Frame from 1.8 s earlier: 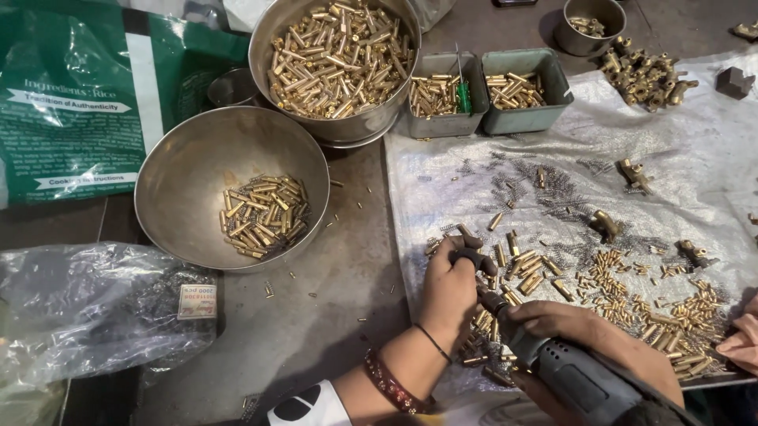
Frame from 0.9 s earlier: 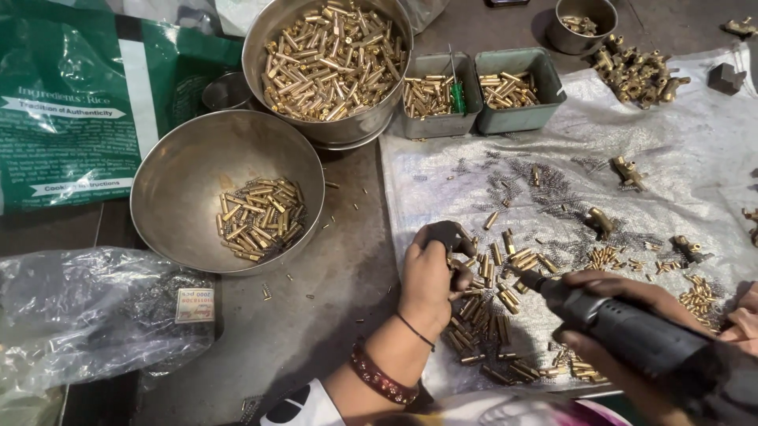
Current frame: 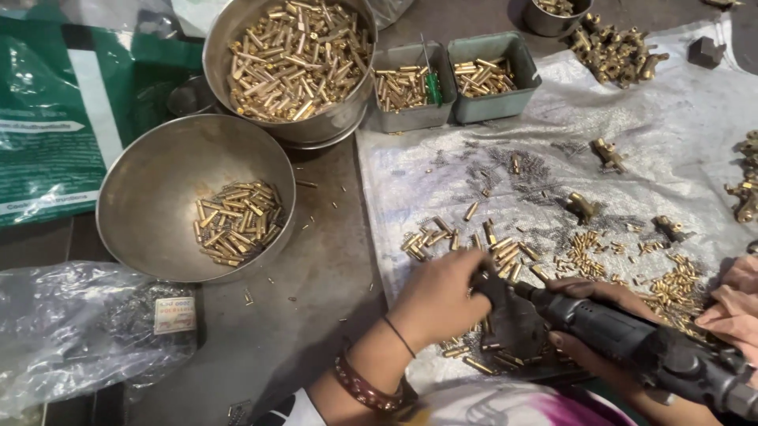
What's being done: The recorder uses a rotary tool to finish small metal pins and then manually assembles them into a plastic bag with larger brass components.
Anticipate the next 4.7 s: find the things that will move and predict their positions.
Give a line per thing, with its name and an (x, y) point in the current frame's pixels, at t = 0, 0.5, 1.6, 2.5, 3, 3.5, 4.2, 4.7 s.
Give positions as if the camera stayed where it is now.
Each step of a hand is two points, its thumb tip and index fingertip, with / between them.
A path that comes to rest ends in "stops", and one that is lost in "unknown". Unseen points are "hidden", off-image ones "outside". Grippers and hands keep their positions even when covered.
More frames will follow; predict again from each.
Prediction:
black rotary tool: (625, 340) (599, 353) (615, 354) (550, 332) hidden hidden (632, 325) (583, 333)
brass valve body: (608, 155) (608, 155) (608, 155) (608, 155) (568, 172) (516, 196) (429, 269) (431, 272)
left hand: (473, 291)/(480, 267) (470, 253)/(485, 232) (398, 207)/(413, 201) (521, 167)/(536, 151) (609, 169)/(619, 163) (530, 162)/(543, 164) (421, 249)/(441, 231) (419, 251)/(440, 230)
right hand: (557, 340)/(568, 297) (543, 348)/(556, 304) (572, 358)/(584, 312) (597, 341)/(562, 322) unknown

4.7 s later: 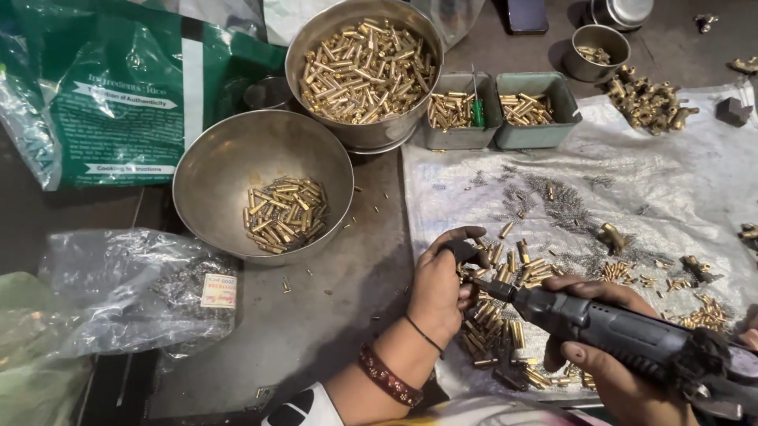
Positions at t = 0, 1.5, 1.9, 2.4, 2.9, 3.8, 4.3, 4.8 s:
black rotary tool: (616, 334) (602, 343) (600, 339) (606, 335) (597, 363) (613, 371) (614, 368) (606, 372)
brass valve body: (467, 273) (473, 284) (473, 287) (476, 286) (475, 278) hidden hidden hidden
left hand: (458, 253)/(480, 234) (457, 260)/(476, 253) (456, 262)/(476, 254) (461, 266)/(480, 261) (462, 257)/(468, 239) (650, 281)/(651, 202) (547, 302)/(538, 284) (519, 296)/(518, 284)
right hand: (564, 349)/(578, 297) (543, 344)/(554, 301) (547, 346)/(554, 300) (552, 342)/(558, 295) (637, 368)/(610, 343) (596, 386)/(597, 346) (599, 383)/(602, 344) (624, 380)/(601, 348)

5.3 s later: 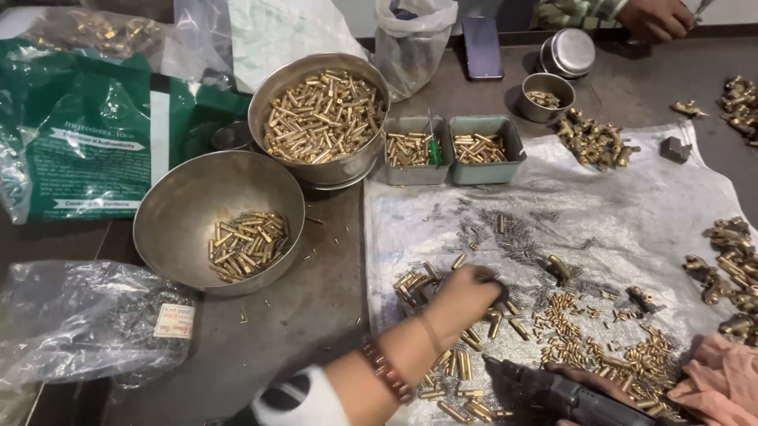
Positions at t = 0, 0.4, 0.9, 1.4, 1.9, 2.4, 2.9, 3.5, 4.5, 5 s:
black rotary tool: (568, 398) (584, 406) (610, 420) (569, 338) (154, 260) (84, 277) (21, 292) stops
brass valve body: (491, 296) (668, 237) (674, 239) (674, 239) (674, 239) (674, 239) (674, 239) (674, 239) (674, 239) hidden
brass valve body: hidden hidden hidden hidden (370, 384) (370, 384) (370, 384) (351, 380) (609, 297) hidden
left hand: (509, 289)/(503, 273) (580, 259)/(577, 228) (497, 317)/(523, 307) (512, 419)/(503, 328) (183, 317)/(169, 297) outside (333, 402)/(359, 355) (333, 402)/(336, 361) outside/(180, 374) outside/(258, 399)

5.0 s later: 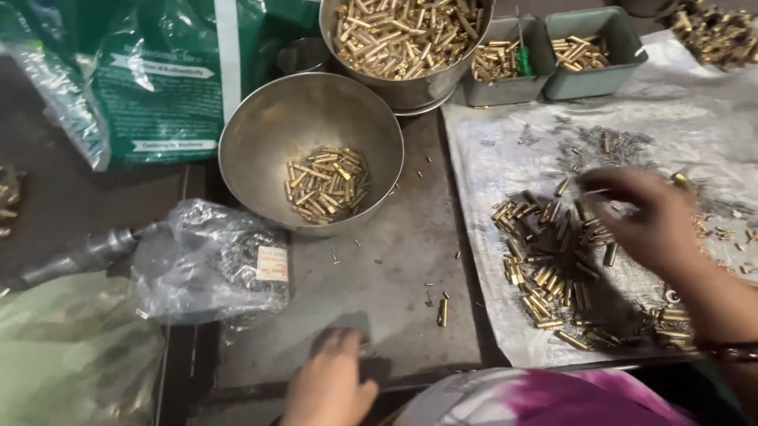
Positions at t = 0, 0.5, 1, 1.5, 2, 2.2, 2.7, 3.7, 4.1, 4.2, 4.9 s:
left hand: (365, 387)/(348, 328) (409, 353)/(403, 319) (432, 342)/(423, 310) (487, 230)/(493, 216) (513, 197)/(570, 205) (522, 208)/(572, 203) (462, 253)/(464, 231) (421, 255)/(375, 205) (419, 292)/(394, 218) (428, 311)/(411, 232) (448, 353)/(449, 277)
right hand: (591, 206)/(589, 184) (489, 326)/(459, 307) (478, 318)/(465, 297) (568, 277)/(558, 244) (575, 295)/(568, 249) (572, 303)/(567, 254) (548, 267)/(539, 250) (409, 206)/(393, 168) (436, 268)/(413, 218) (451, 292)/(429, 236) (487, 338)/(467, 296)

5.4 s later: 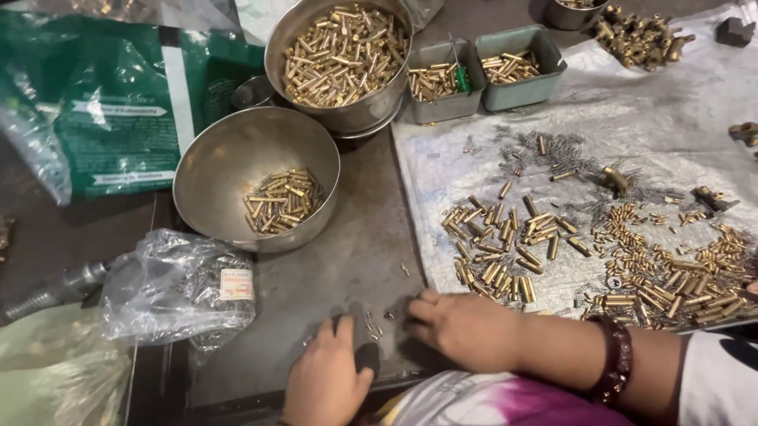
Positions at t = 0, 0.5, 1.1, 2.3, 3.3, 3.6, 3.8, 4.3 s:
left hand: (368, 374)/(348, 310) (403, 366)/(393, 321) (425, 289)/(432, 252) (477, 268)/(481, 251) (478, 292)/(474, 270) (473, 269)/(482, 247) (457, 248)/(473, 232) (477, 281)/(480, 261)
right hand: (444, 350)/(413, 325) (432, 355)/(416, 339) (575, 250)/(569, 229) (529, 273)/(528, 253) (522, 291)/(537, 279) (528, 304)/(534, 284) (523, 297)/(531, 284) (552, 275)/(545, 273)

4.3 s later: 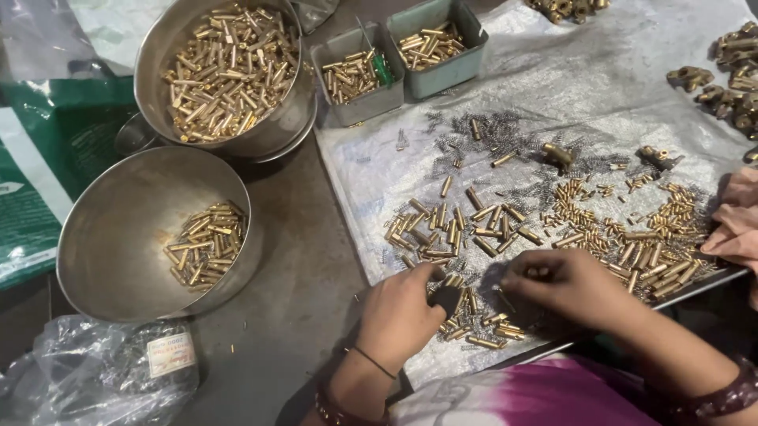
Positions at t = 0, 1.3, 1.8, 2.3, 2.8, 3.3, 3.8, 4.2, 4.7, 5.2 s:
handful of brass pins: (535, 272) hidden (423, 296) (369, 271) (388, 282) (397, 283) (400, 283) (399, 281) (395, 276) (390, 273)
left hand: (436, 301)/(438, 276) (444, 303)/(438, 275) (397, 258)/(433, 252) (346, 250)/(370, 231) (378, 249)/(396, 230) (392, 248)/(408, 243) (393, 251)/(410, 243) (394, 247)/(413, 243) (382, 245)/(408, 240) (366, 238)/(399, 237)
right hand: (514, 279)/(508, 275) (494, 235)/(498, 219) (448, 264)/(433, 258) (452, 237)/(437, 213) (452, 231)/(456, 210) (455, 206)/(450, 188) (427, 142)/(428, 119) (464, 215)/(468, 203) (461, 251)/(458, 222) (429, 236)/(428, 214)

